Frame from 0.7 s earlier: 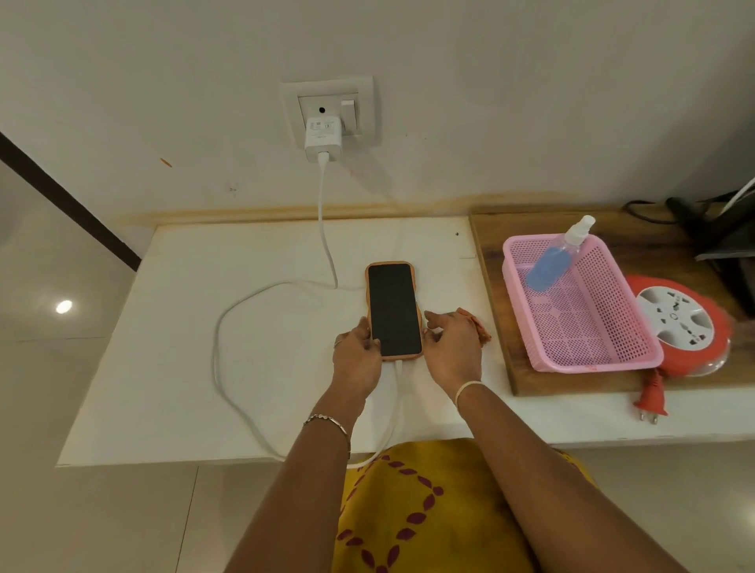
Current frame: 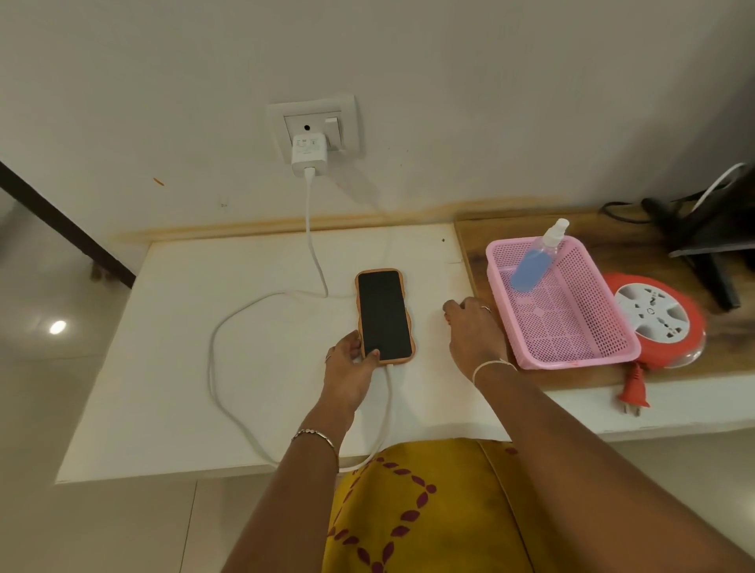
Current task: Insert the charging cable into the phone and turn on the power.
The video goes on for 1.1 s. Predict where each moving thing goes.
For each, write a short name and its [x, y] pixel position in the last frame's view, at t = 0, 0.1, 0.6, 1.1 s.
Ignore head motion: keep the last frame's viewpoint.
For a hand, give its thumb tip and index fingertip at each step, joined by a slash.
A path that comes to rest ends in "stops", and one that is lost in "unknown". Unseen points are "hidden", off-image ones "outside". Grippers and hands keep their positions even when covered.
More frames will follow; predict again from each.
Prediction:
small orange cloth: [502, 315] [508, 313] [542, 303] [534, 327]
right hand: [454, 332]/[450, 301] [452, 324]/[447, 295] [539, 302]/[544, 299] [538, 311]/[546, 313]

